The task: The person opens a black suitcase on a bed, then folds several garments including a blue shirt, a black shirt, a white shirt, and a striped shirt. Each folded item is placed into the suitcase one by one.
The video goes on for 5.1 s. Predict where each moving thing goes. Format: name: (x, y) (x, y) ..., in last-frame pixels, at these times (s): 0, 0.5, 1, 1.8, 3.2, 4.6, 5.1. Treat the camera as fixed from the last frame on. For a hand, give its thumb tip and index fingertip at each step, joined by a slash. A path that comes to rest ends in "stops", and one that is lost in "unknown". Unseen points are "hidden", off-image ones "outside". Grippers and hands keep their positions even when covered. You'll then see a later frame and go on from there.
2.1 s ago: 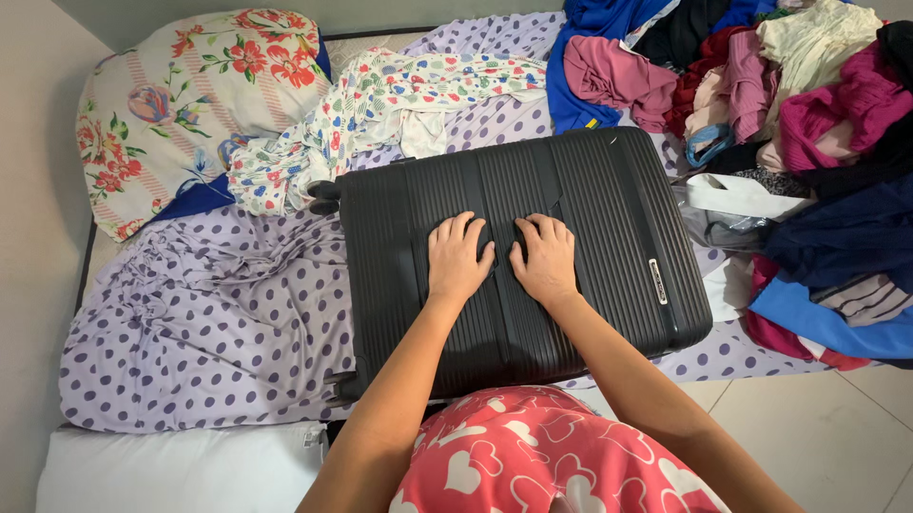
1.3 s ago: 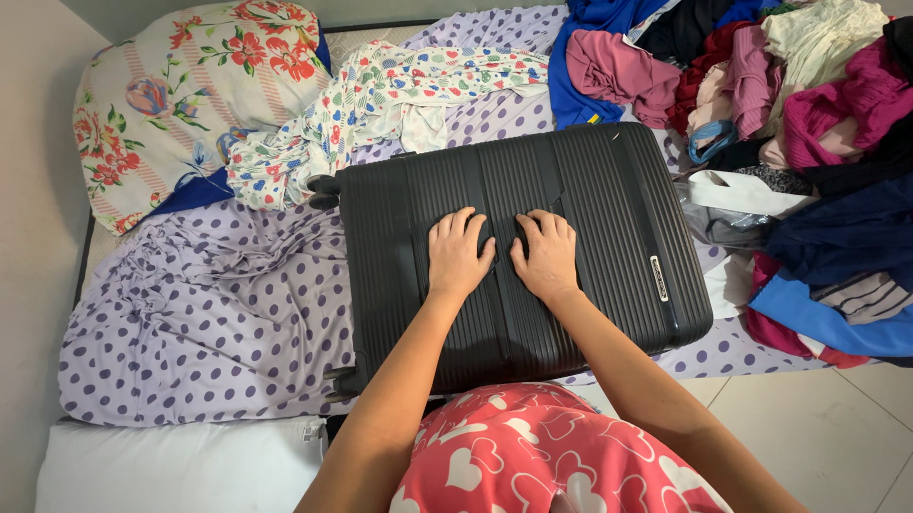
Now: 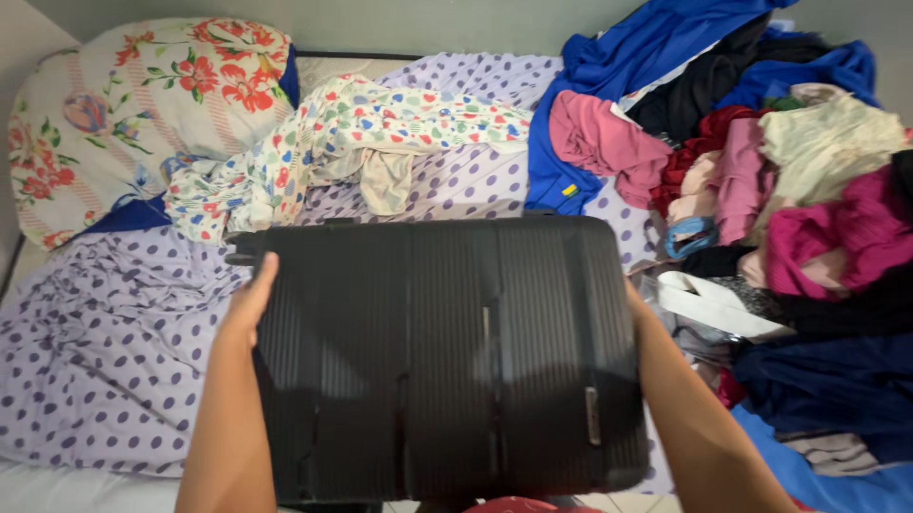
black hard-shell suitcase: (449, 359) (401, 278) (378, 315) (376, 297) (239, 281) (34, 388) (129, 328)
left hand: (268, 265)/(267, 283) (117, 330)/(147, 309) (105, 421)/(136, 353) (304, 375)/(269, 330) unknown
right hand: (592, 257)/(571, 262) (671, 239)/(634, 232) (664, 303)/(653, 276) (664, 273)/(670, 263) (439, 377)/(435, 373) (417, 322)/(409, 301) (343, 328)/(344, 236)

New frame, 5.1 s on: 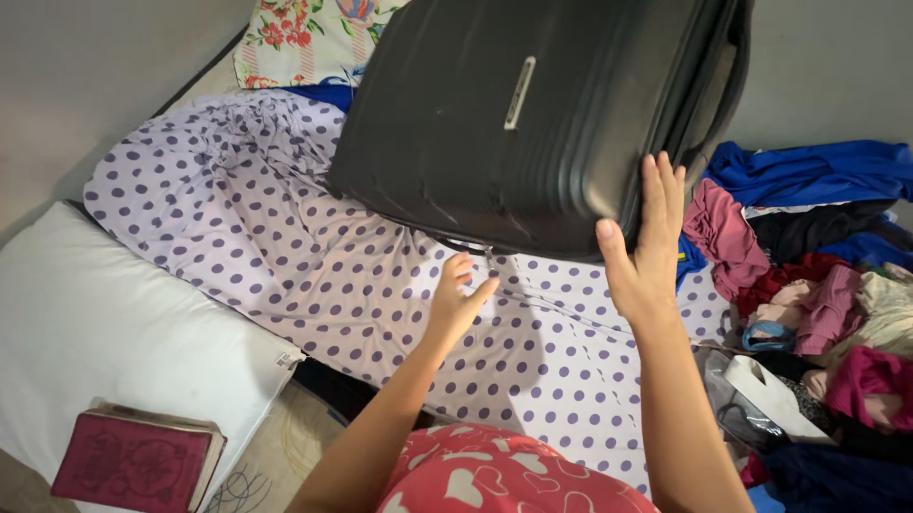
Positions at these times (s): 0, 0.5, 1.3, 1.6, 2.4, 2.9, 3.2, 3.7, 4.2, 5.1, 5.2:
black hard-shell suitcase: (535, 114) (557, 143) (623, 233) (624, 262) (622, 256) (616, 249) (638, 268) (617, 280) (625, 265) (674, 276) (680, 277)
left hand: (491, 278)/(469, 256) (520, 283)/(511, 284) (737, 372)/(697, 376) (723, 352)/(685, 357) (421, 137)/(413, 132) (426, 130)/(420, 135) (457, 167)/(445, 174) (473, 254)/(464, 260) (496, 224)/(488, 231) (671, 242)/(631, 256) (682, 224)/(637, 244)
right hand: (595, 227)/(651, 164) (608, 274)/(696, 229) (837, 394)/(833, 383) (663, 375)/(692, 372) (635, 339)/(660, 336) (532, 254)/(555, 242) (568, 279)/(605, 257) (482, 279)/(492, 218) (570, 265)/(595, 245) (704, 326)/(748, 308) (711, 327)/(755, 309)

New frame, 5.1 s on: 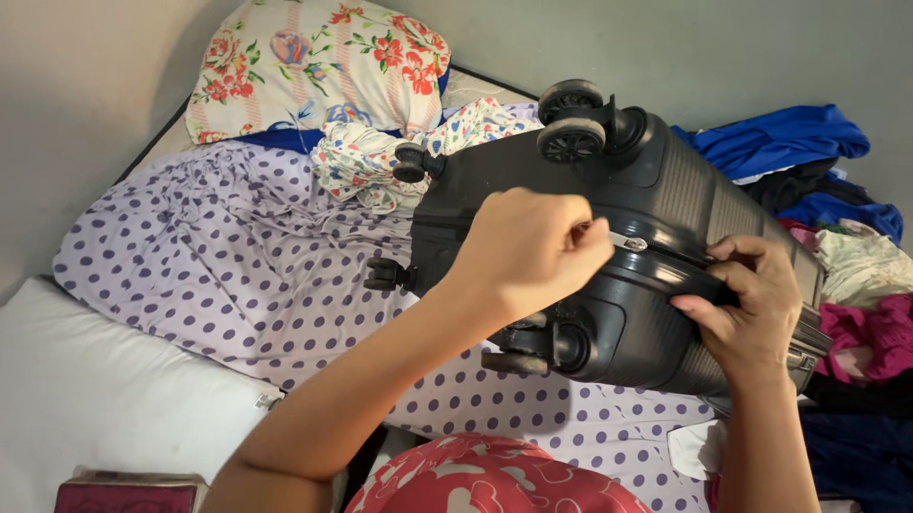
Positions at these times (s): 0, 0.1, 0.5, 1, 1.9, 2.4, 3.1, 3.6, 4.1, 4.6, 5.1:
black hard-shell suitcase: (628, 256) (632, 257) (634, 251) (723, 320) (654, 288) (633, 246) (606, 292) (591, 277) (528, 283) (499, 315) (499, 306)
left hand: (609, 223)/(578, 242) (616, 206)/(581, 230) (501, 198)/(484, 214) (491, 221)/(493, 238) (461, 122)/(455, 103) (580, 193)/(599, 184) (531, 185)/(575, 163) (490, 78)/(509, 57) (325, 182)/(320, 167) (283, 283)/(273, 274) (304, 270)/(280, 254)
right hand: (666, 301)/(707, 280) (673, 301)/(713, 280) (754, 311)/(788, 292) (834, 315)/(839, 310) (798, 343)/(827, 350) (518, 213)/(550, 196) (470, 357)/(514, 346) (549, 489)/(602, 473) outside/(735, 496) outside/(695, 485) (717, 488)/(704, 456)

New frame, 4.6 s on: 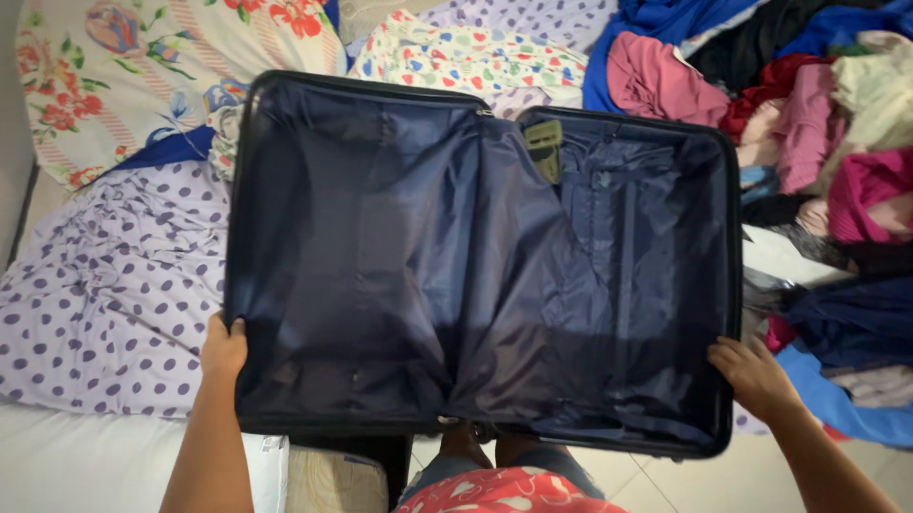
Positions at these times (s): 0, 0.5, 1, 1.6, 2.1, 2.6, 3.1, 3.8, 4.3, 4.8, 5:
black hard-shell suitcase: (482, 268) (480, 261) (477, 256) (466, 263) (485, 246) (434, 246) (453, 255) (457, 255) (491, 250) stops
left hand: (242, 319)/(226, 312) (258, 303)/(222, 295) (395, 293)/(361, 269) (382, 276)/(352, 234) (374, 275)/(348, 240) (317, 298)/(311, 280) (352, 363)/(353, 347) (345, 346)/(344, 341) (395, 376)/(388, 359) (401, 375)/(398, 367) (395, 374)/(394, 372)
right hand: (733, 387)/(706, 356) (725, 352)/(708, 327) (573, 317)/(598, 290) (390, 253)/(410, 197) (401, 245)/(414, 201) (383, 366)/(368, 339) (404, 346)/(396, 343) (395, 372)/(380, 356) (417, 375)/(406, 368) (410, 376)/(405, 372) (406, 378)/(408, 374)

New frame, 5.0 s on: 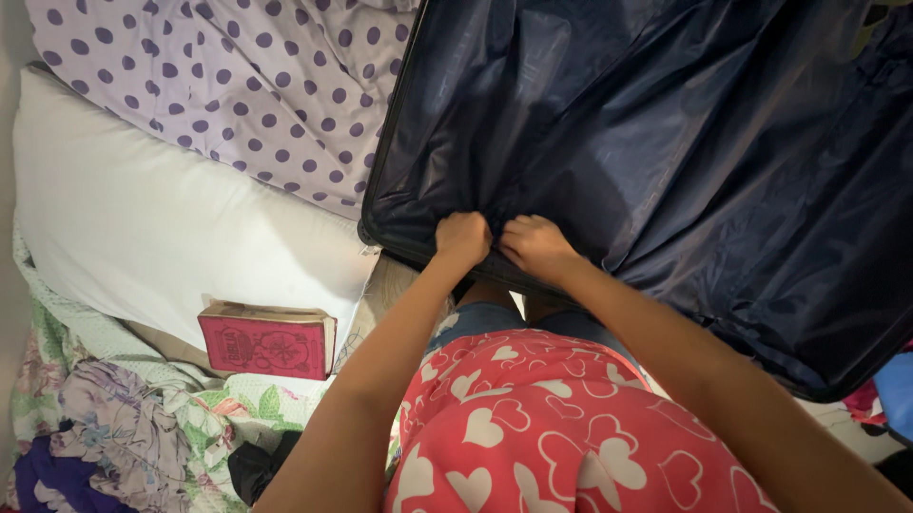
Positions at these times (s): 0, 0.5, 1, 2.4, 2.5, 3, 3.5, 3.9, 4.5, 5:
black hard-shell suitcase: (678, 143) (665, 140) (654, 136) (641, 125) (658, 125) (687, 76) (705, 113) (714, 134) (711, 112) (714, 132)
left hand: (483, 237)/(481, 235) (488, 226)/(488, 220) (481, 228)/(480, 220) (492, 201)/(486, 207) (493, 214)/(485, 218) (486, 266)/(472, 267) (483, 290)/(468, 287) (479, 241)/(463, 238) (554, 134)/(567, 61) (530, 91)/(526, 24)
right hand: (503, 249)/(506, 245) (501, 238)/(507, 225) (494, 236)/(491, 220) (519, 202)/(519, 212) (523, 197)/(523, 205) outside outside outside (599, 95)/(669, 40) (605, 108)/(656, 70)

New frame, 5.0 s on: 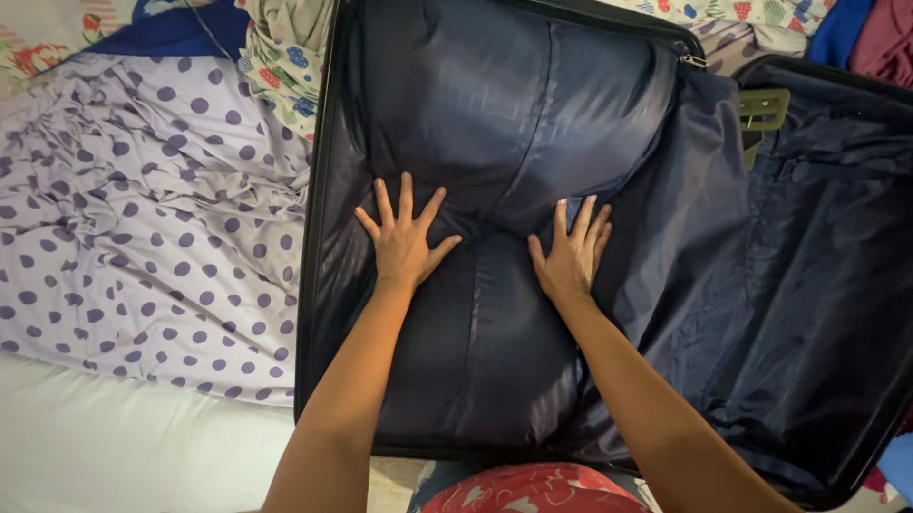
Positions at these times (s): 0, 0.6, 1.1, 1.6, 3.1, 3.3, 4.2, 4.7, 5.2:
black hard-shell suitcase: (628, 249) (639, 274) (657, 280) (655, 272) (625, 267) (603, 266) (610, 274) (612, 277) (619, 262)
left hand: (459, 241)/(441, 188) (498, 196)/(490, 148) (513, 154)/(504, 82) (512, 143)/(498, 73) (482, 163)/(459, 104) (458, 292)/(428, 237) (410, 365)/(392, 286) (494, 158)/(498, 98) (509, 314)/(524, 261)
right hand: (530, 238)/(563, 201) (541, 193)/(586, 153) (537, 156)/(581, 115) (487, 314)/(493, 248) (474, 283)/(470, 251) (497, 187)/(521, 133) (518, 158)/(561, 96) (491, 348)/(524, 301) (510, 353)/(530, 301)

